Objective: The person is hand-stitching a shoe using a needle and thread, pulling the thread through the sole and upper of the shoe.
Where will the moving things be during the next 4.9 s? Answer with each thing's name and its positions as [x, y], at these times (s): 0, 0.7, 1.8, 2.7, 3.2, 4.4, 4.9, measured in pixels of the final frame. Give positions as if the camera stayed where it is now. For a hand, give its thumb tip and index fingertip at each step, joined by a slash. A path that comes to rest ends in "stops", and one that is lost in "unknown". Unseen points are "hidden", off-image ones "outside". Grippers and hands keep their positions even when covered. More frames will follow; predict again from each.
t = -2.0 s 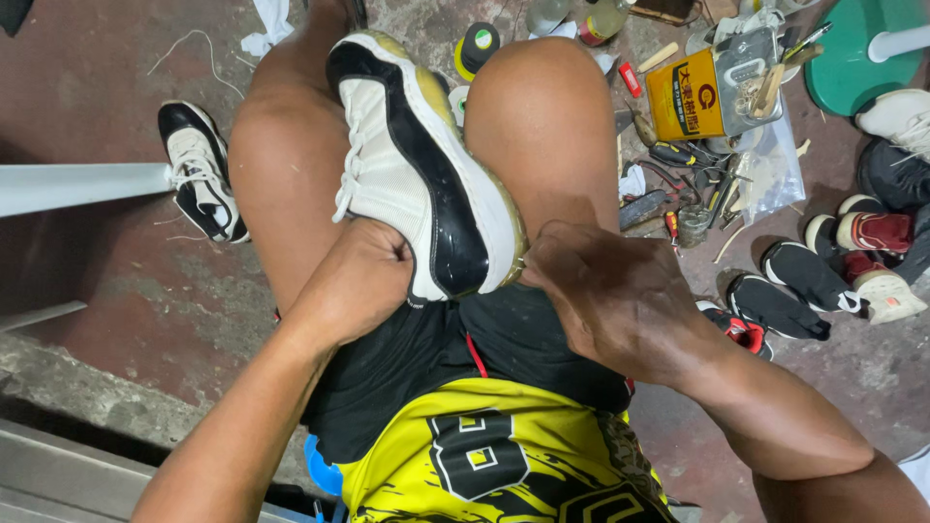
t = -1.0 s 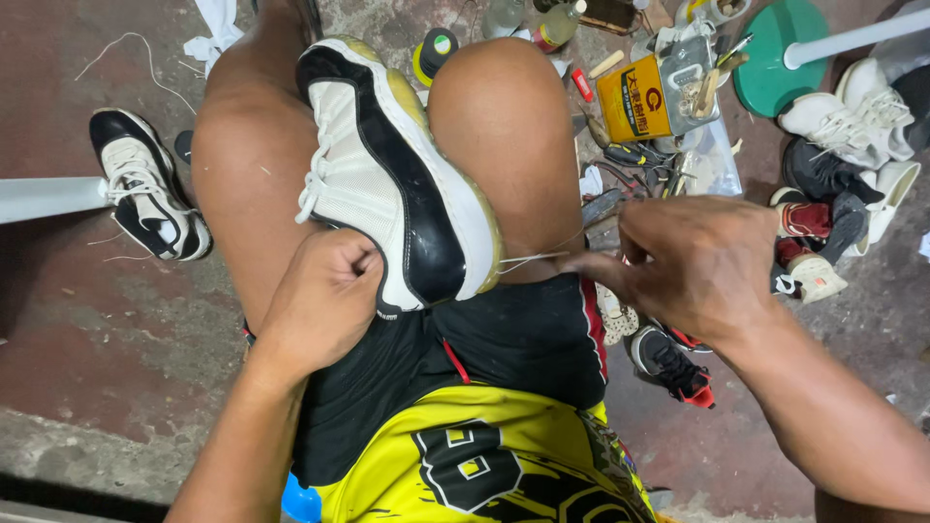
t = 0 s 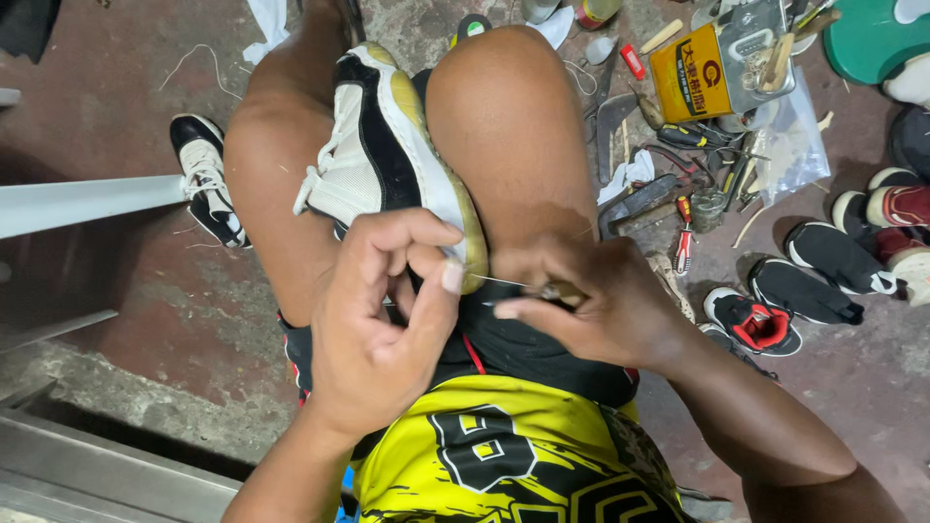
white and black sneaker: [392, 167] [376, 172] [398, 184] [390, 190] [406, 189] stops
wooden-handled stitching awl: [558, 292] [618, 178] hidden [518, 263] [524, 261] hidden hidden
white stitching thread: [494, 280] [515, 231] [529, 254] [318, 266] [278, 251] [290, 253] [291, 256]
left hand: [450, 274]/[444, 244] [520, 318]/[450, 187] [352, 259]/[364, 253] [235, 283]/[218, 294] [385, 262]/[375, 261] [396, 282]/[405, 288] [396, 279]/[398, 288]
right hand: [519, 326]/[530, 294] [598, 176]/[603, 171] [536, 303]/[538, 227] [460, 304]/[478, 218] [464, 300]/[489, 213] [496, 225]/[508, 248] [496, 206]/[504, 237]

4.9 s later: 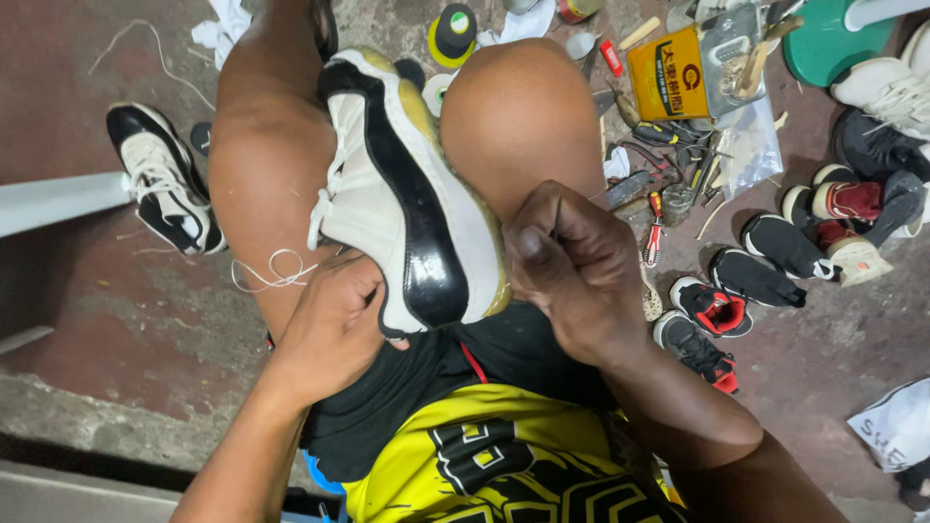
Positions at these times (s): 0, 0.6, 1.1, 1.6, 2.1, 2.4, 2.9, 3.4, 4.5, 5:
white and black sneaker: [407, 192] [410, 179] [415, 181] [412, 184] [406, 183] [399, 180] [394, 178] [394, 172] [400, 177] [396, 191]
wooden-handled stitching awl: hidden [554, 259] [561, 257] [571, 269] [564, 265] [585, 321] [579, 322] hidden [534, 288] [560, 278]
white stitching thread: [282, 269] [288, 251] [292, 253] [287, 255] [282, 264] [282, 262] [279, 261] [277, 258] [293, 259] [298, 288]
left hand: [400, 293]/[400, 303] [416, 258]/[439, 235] [418, 256]/[436, 234] [413, 257]/[437, 233] [420, 276]/[436, 249] [420, 276]/[434, 255] [420, 277]/[433, 252] [438, 285]/[441, 266] [451, 292]/[447, 271] [257, 317]/[277, 321]
right hand: [533, 232]/[535, 262] [498, 275]/[530, 268] [512, 272]/[528, 258] [522, 268]/[528, 256] [528, 271]/[524, 257] [552, 310]/[528, 278] [557, 312]/[516, 275] [552, 305]/[527, 276] [523, 293]/[523, 286] [529, 276]/[527, 273]

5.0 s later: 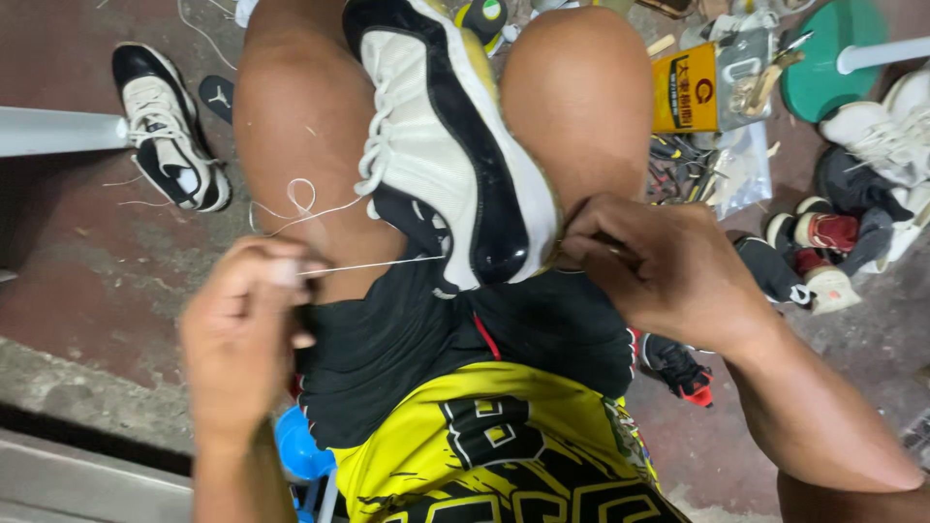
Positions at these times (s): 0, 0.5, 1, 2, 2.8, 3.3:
white and black sneaker: [453, 148] [459, 144] [454, 147] [454, 145] [453, 128] [458, 139]
white stitching thread: [334, 240] [353, 270] [428, 242] [426, 237] [448, 234] [434, 236]
left hand: [292, 264]/[308, 272] [403, 291]/[381, 275] [418, 233]/[421, 243] [432, 249]/[417, 264] [451, 239]/[423, 261] [442, 239]/[417, 257]
right hand: [578, 247]/[576, 244] [591, 245]/[592, 247] [577, 257]/[581, 252] [582, 278]/[595, 259] [554, 263]/[633, 261] [550, 273]/[597, 261]

